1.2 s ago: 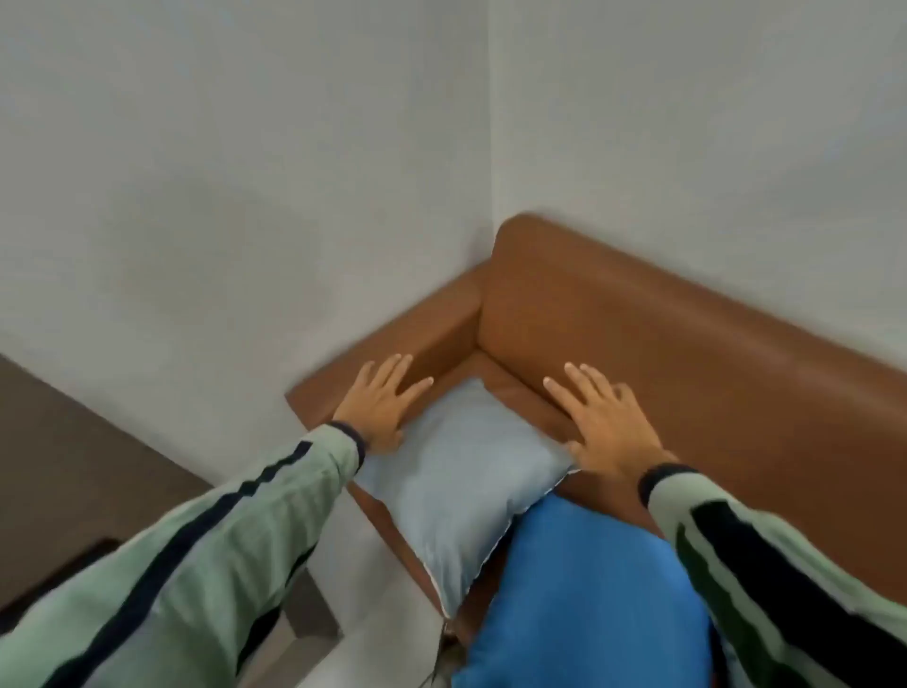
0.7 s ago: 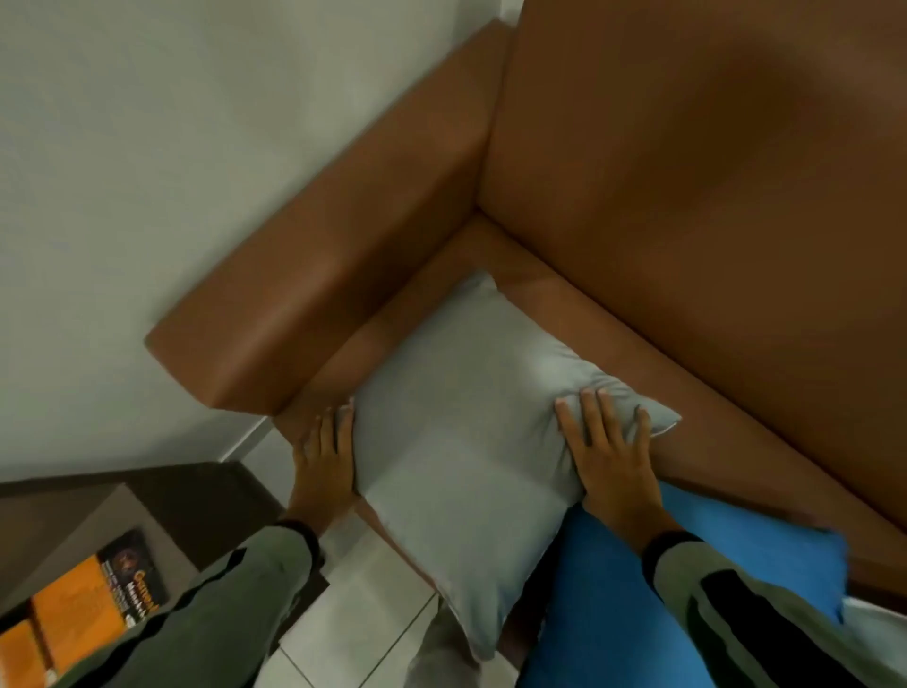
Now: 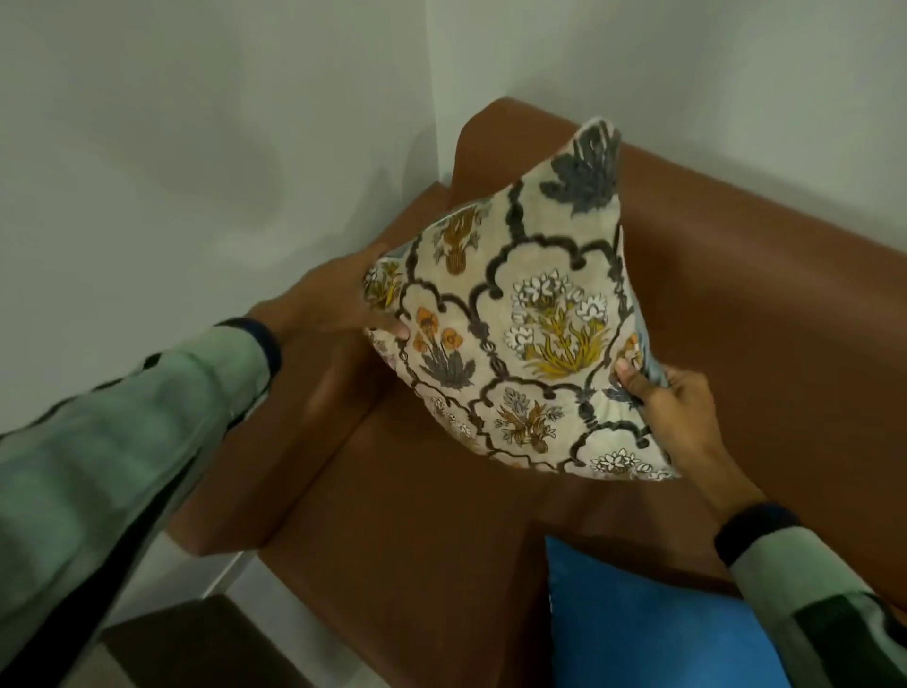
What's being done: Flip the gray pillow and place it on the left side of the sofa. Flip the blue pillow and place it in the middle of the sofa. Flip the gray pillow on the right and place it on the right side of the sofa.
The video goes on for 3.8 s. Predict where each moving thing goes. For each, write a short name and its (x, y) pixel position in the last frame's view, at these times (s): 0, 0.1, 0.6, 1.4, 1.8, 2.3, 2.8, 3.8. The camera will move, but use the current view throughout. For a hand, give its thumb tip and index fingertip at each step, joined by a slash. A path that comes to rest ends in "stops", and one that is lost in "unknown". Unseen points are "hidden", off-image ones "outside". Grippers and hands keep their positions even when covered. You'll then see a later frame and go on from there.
blue pillow with fan-patterned side: (652, 631) (652, 631) (652, 631) outside outside (825, 516) (813, 510) (839, 510)
left hand: (415, 334)/(413, 256) (430, 312)/(422, 244) (440, 326)/(426, 257) (536, 655)/(598, 597) unknown
right hand: (614, 364)/(607, 371) (622, 348)/(615, 371) (639, 352)/(642, 356) outside outside outside outside outside

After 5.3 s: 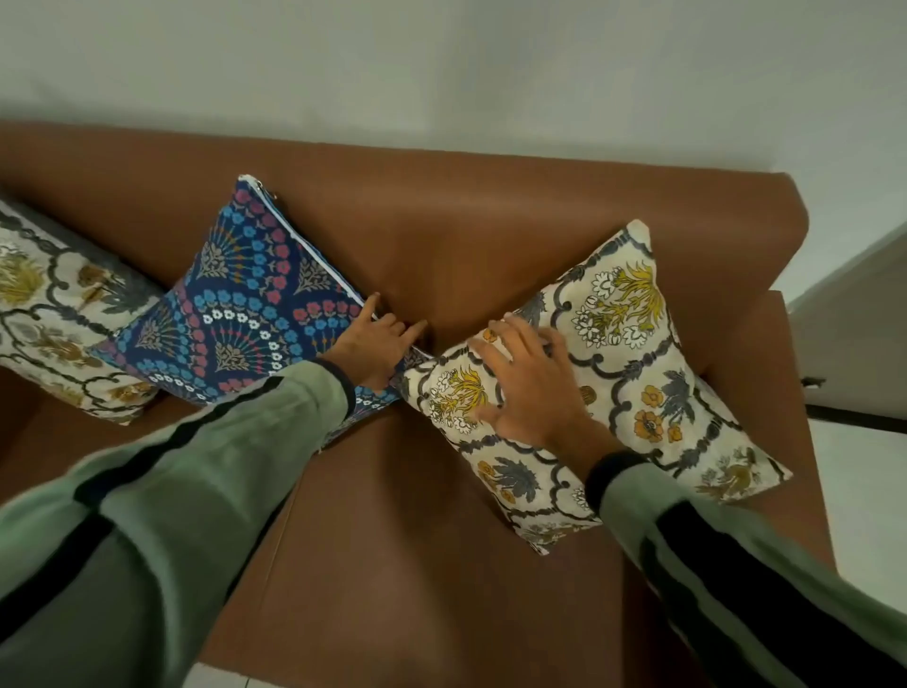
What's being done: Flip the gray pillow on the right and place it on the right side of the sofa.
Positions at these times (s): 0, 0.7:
left hand: (388, 385)/(421, 322) (383, 388)/(414, 347)
right hand: (470, 404)/(476, 342) (490, 403)/(494, 344)

